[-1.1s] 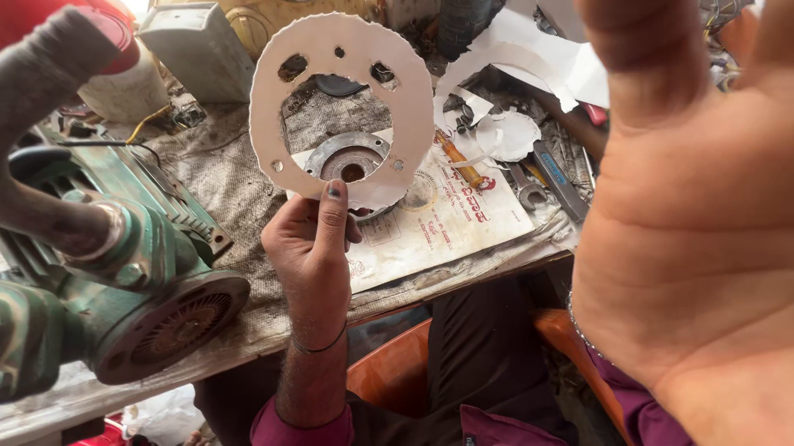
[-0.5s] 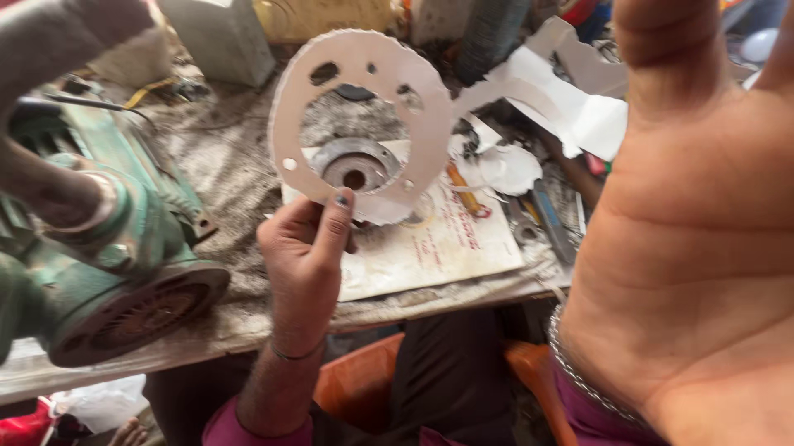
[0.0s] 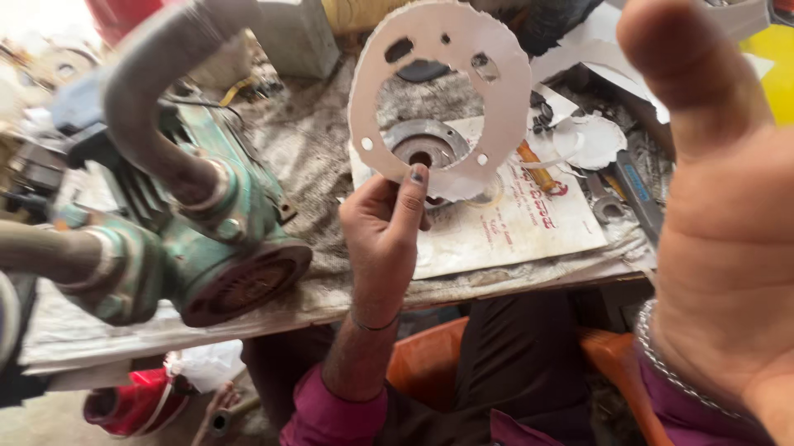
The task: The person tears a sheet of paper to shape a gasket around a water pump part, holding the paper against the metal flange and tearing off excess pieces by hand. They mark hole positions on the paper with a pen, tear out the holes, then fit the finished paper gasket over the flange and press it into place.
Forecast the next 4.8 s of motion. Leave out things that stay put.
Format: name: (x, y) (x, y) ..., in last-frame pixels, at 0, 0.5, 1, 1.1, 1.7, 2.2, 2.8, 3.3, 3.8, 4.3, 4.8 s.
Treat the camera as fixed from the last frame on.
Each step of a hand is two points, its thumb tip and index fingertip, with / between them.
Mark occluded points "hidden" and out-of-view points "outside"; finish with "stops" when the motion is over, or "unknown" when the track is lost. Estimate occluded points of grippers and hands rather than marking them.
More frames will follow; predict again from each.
white paper gasket ring: (439, 102) (461, 137) (442, 140) (446, 152) (527, 76) (501, 108) (520, 83) (487, 152) (438, 174) stops
round metal pump flange: (422, 161) (422, 161) (422, 161) (422, 161) (416, 162) (422, 162) (430, 167) (437, 179) stops
left hand: (418, 175)/(433, 184) (414, 180)/(424, 178) (394, 171)/(385, 167) (390, 174)/(351, 140) (399, 199)/(366, 138) (396, 187)/(351, 141) (410, 180)/(364, 146) (389, 184)/(361, 148) (399, 191)/(357, 144) (398, 190)/(374, 165) (403, 189)/(384, 178)
right hand: (652, 97)/outside (530, 158)/(570, 79) (495, 167)/(505, 124) (502, 159)/(502, 119) (570, 96)/(573, 47) (551, 123)/(550, 98) (569, 113)/(577, 62) (543, 125)/(548, 86) (479, 164)/(460, 126) (444, 156)/(437, 127) (444, 153)/(434, 124)

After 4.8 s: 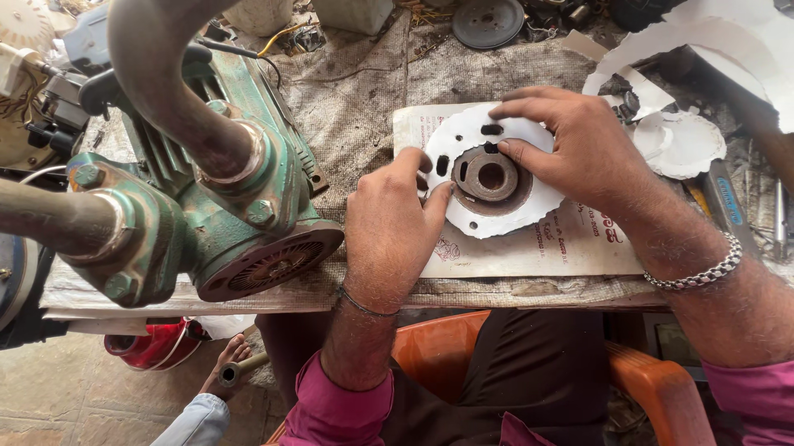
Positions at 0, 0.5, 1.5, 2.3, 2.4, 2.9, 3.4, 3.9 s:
right hand: (503, 150)/(495, 113) (500, 148)/(502, 112) (520, 128)/(508, 106) (521, 135)/(513, 102) stops

